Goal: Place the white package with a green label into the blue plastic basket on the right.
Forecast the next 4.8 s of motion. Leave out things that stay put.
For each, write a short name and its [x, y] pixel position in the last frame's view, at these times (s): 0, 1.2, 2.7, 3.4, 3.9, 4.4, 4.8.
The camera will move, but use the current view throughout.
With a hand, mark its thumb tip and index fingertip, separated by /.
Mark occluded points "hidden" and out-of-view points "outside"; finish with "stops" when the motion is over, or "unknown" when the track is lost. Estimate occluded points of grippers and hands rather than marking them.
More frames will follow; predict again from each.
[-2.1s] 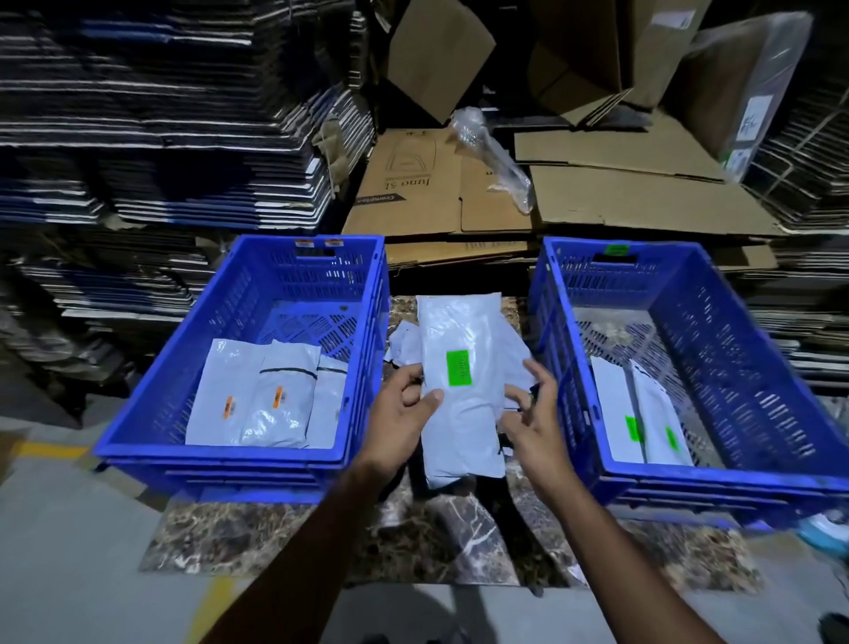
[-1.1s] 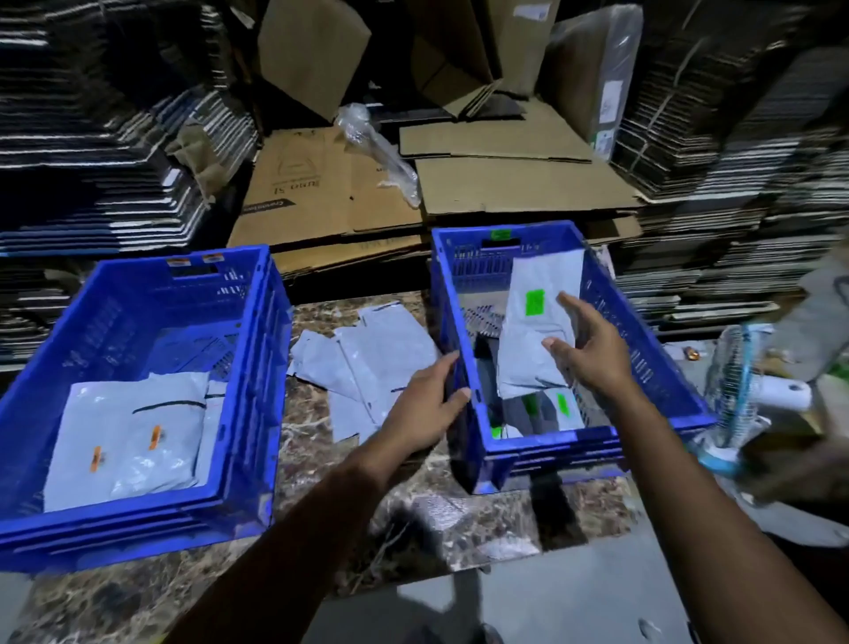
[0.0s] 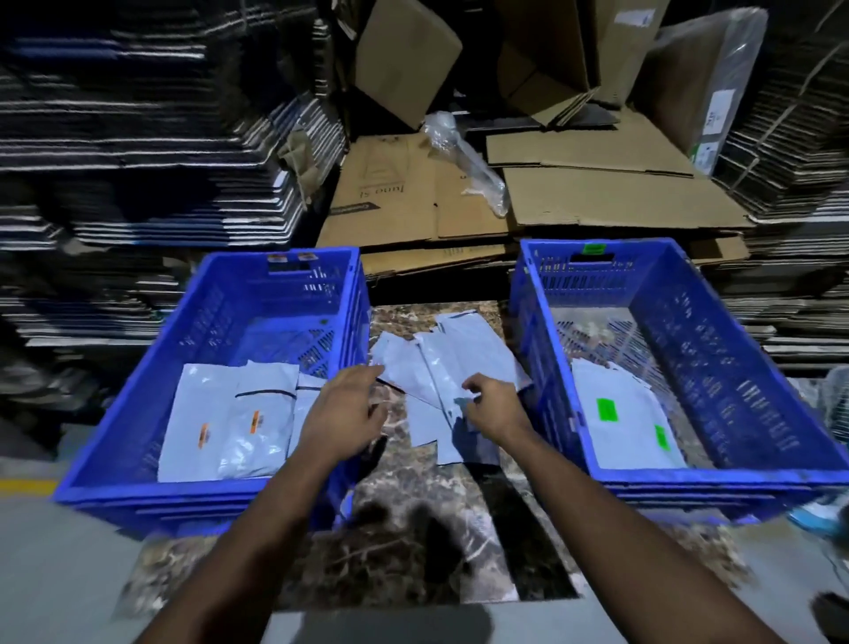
white package with orange label: [448, 385] [460, 370] [303, 419] [309, 412] stops
white package with orange label: hidden hidden [430, 386] [453, 377] [440, 381] [452, 399] [463, 401]
left hand: [385, 403]/[377, 368] [409, 390]/[408, 383] [283, 400]/[277, 367] [365, 390]/[353, 350] [371, 389]/[362, 357] [432, 403]/[435, 379] [440, 406]/[434, 378]
right hand: [467, 398]/[467, 384] [479, 451]/[472, 419] [326, 440]/[335, 393] [456, 435]/[443, 412] [472, 405]/[465, 385] [482, 442]/[479, 400] [486, 441]/[486, 396]

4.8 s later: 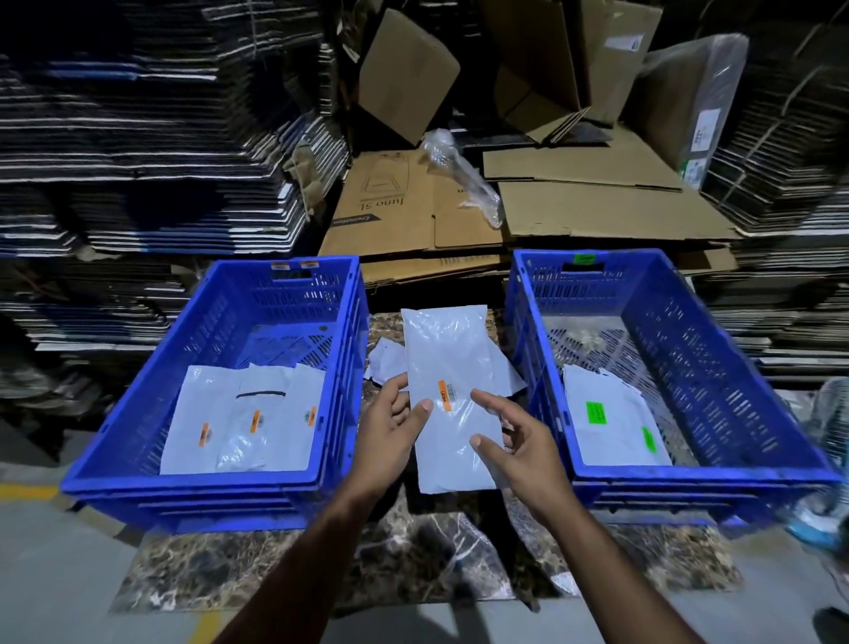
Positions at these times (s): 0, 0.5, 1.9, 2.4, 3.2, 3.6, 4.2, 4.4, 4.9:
white package with orange label: [451, 397] [241, 375] [266, 416] stops
white package with green label: [380, 366] [380, 366] [405, 369] [422, 365] [494, 374] [639, 366] [610, 419] stops
left hand: [429, 401]/[424, 376] [218, 382]/[201, 370] [329, 386]/[330, 337] [349, 369]/[343, 350] [460, 364]/[471, 365] [564, 411]/[558, 377] [469, 381]/[459, 345] [372, 376]/[361, 347] [352, 393]/[349, 360]
right hand: [473, 435]/[473, 392] [336, 439]/[329, 411] [434, 406]/[426, 366] [441, 394]/[431, 370] [509, 416]/[519, 365] [654, 387]/[671, 356] [575, 358]/[565, 347] [479, 388]/[473, 380] [414, 434]/[430, 417]

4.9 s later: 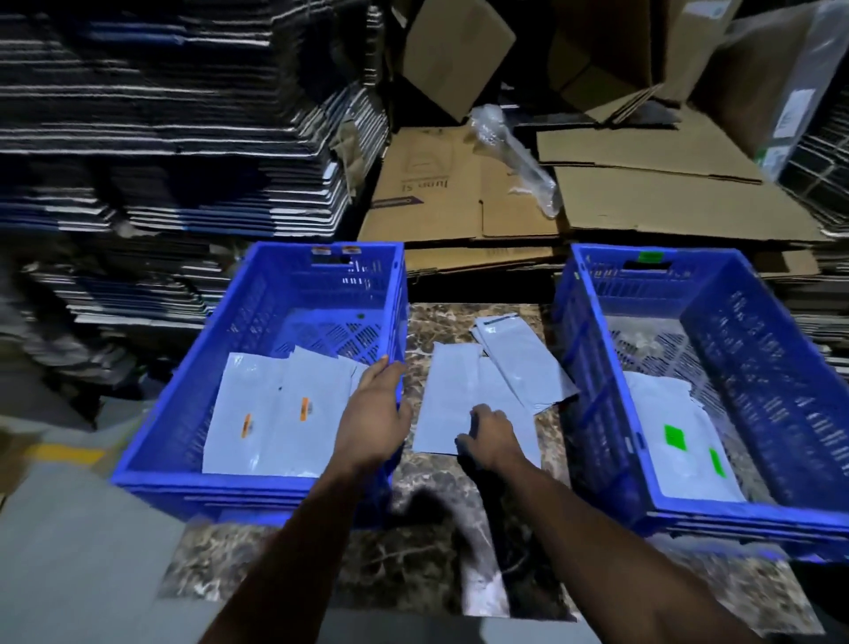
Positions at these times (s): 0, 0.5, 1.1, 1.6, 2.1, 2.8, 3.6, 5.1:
white package with green label and black strip: [447, 397] [446, 396] [453, 403] [503, 412] [505, 395] [701, 430] stops
white package with green label: [508, 409] [508, 409] [508, 409] [508, 409] [508, 409] [508, 409] [500, 403] [550, 392]
left hand: [404, 396]/[400, 360] [402, 395]/[402, 360] [423, 405]/[409, 356] [467, 418]/[472, 404] [480, 424]/[471, 404] [655, 438]/[642, 390] [446, 416]/[435, 367] [527, 402]/[504, 365]
right hand: [460, 437]/[476, 419] [447, 444]/[470, 424] [472, 422]/[475, 427] [565, 365]/[535, 371] [531, 435]/[545, 380] [722, 462]/[711, 439] [487, 447]/[490, 420] [566, 468]/[582, 406]

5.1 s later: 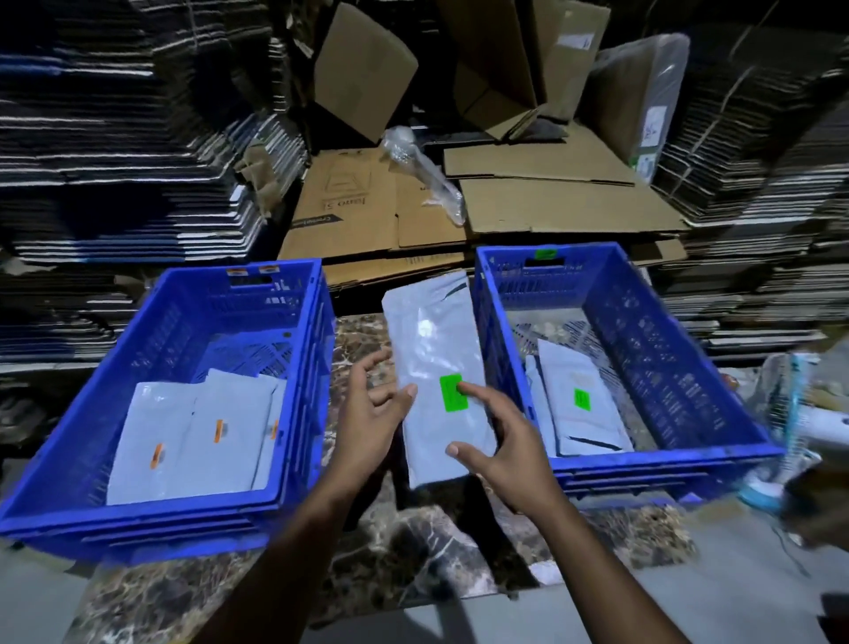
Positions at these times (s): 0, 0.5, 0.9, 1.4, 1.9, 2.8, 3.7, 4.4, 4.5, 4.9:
white package with green label: [440, 378] [578, 392] [575, 392] [567, 385] stops
white package with green label: [439, 359] [439, 359] [439, 359] [430, 365] [402, 420] [401, 391] [611, 371] [608, 406] stops
left hand: [414, 389]/[392, 358] [544, 405]/[531, 364] [472, 387]/[457, 345] [334, 399]/[314, 361] [334, 398]/[313, 354] [377, 409]/[351, 356] [514, 409]/[504, 366] [331, 403]/[322, 378] [326, 416]/[315, 382] [332, 409]/[319, 368]
right hand: [449, 442]/[460, 385] [597, 424]/[600, 398] [580, 366]/[579, 352] [419, 418]/[424, 397] [386, 432]/[417, 409] [424, 413]/[415, 385] [622, 390]/[626, 366] [451, 367]/[445, 360] [426, 389]/[422, 378] [418, 424]/[426, 408]

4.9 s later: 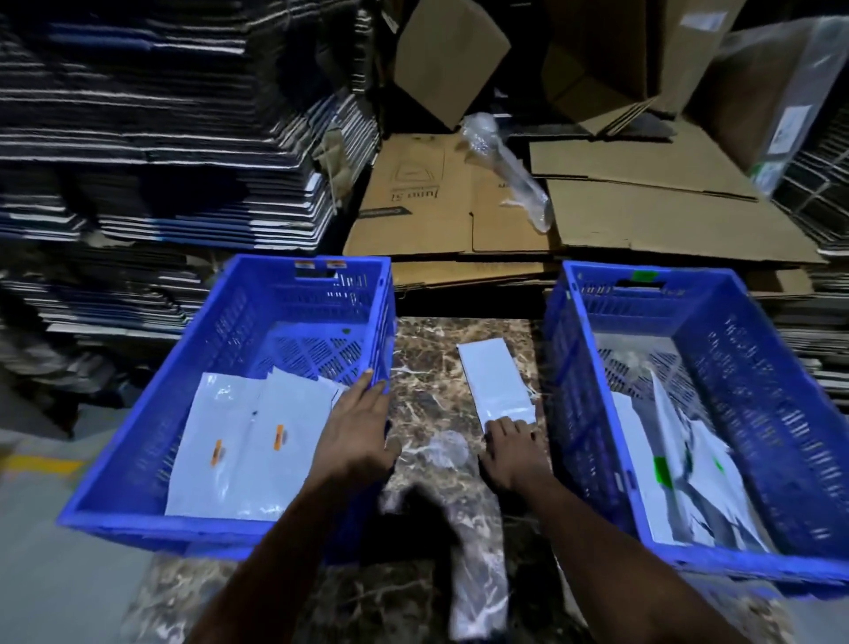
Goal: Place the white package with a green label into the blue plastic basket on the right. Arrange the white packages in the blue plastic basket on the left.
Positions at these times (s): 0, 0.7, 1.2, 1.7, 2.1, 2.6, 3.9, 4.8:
small white package with green label: [496, 384] [498, 433] [484, 468] [493, 400] [674, 407] [683, 464] hidden hidden
blue plastic basket with orange stickers: [259, 398] [259, 398] [259, 398] [259, 398] [259, 398] [259, 398] [280, 399] [404, 433]
left hand: [401, 435]/[389, 384] [400, 430]/[394, 387] [453, 457]/[453, 426] [485, 474]/[470, 448] [563, 485]/[567, 472] [630, 509]/[635, 482] [168, 450]/[171, 423] [285, 488]/[308, 424]
right hand: [484, 453]/[493, 434] [511, 479]/[499, 466] [548, 439]/[538, 450] [543, 474]/[541, 431] [742, 461]/[755, 424] [756, 503]/[737, 488] [327, 454]/[326, 404] [531, 530]/[507, 462]

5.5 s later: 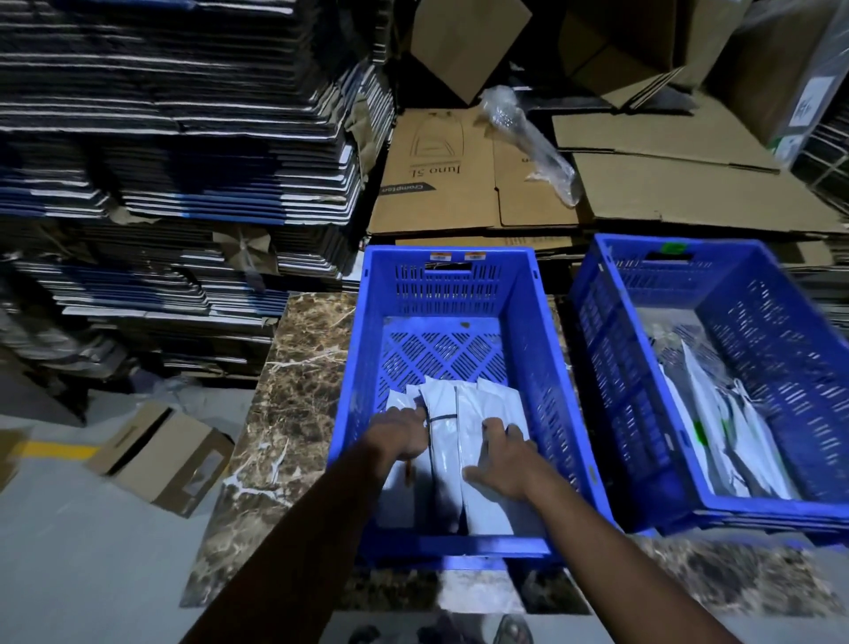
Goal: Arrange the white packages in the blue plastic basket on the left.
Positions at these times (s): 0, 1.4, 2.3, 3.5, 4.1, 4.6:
white package with orange label: [491, 451] [508, 415] [582, 380] hidden hidden hidden
white package with orange label: [402, 467] [403, 475] [451, 407] [450, 444] [467, 494] [467, 494]
white package with orange label and black strip: [443, 445] [443, 445] [443, 445] hidden [439, 402] [476, 432]
white package with orange label: hidden hidden [513, 514] hidden [502, 410] [518, 332]
left hand: [425, 430]/[423, 413] [469, 415]/[436, 419] [419, 362]/[394, 330] [436, 393]/[418, 395] [393, 386]/[387, 370] [428, 433]/[453, 392]
right hand: [462, 471]/[487, 432] [514, 448]/[524, 417] [581, 406]/[610, 370] [479, 448]/[493, 437] [481, 443]/[513, 421] [536, 350]/[522, 316]

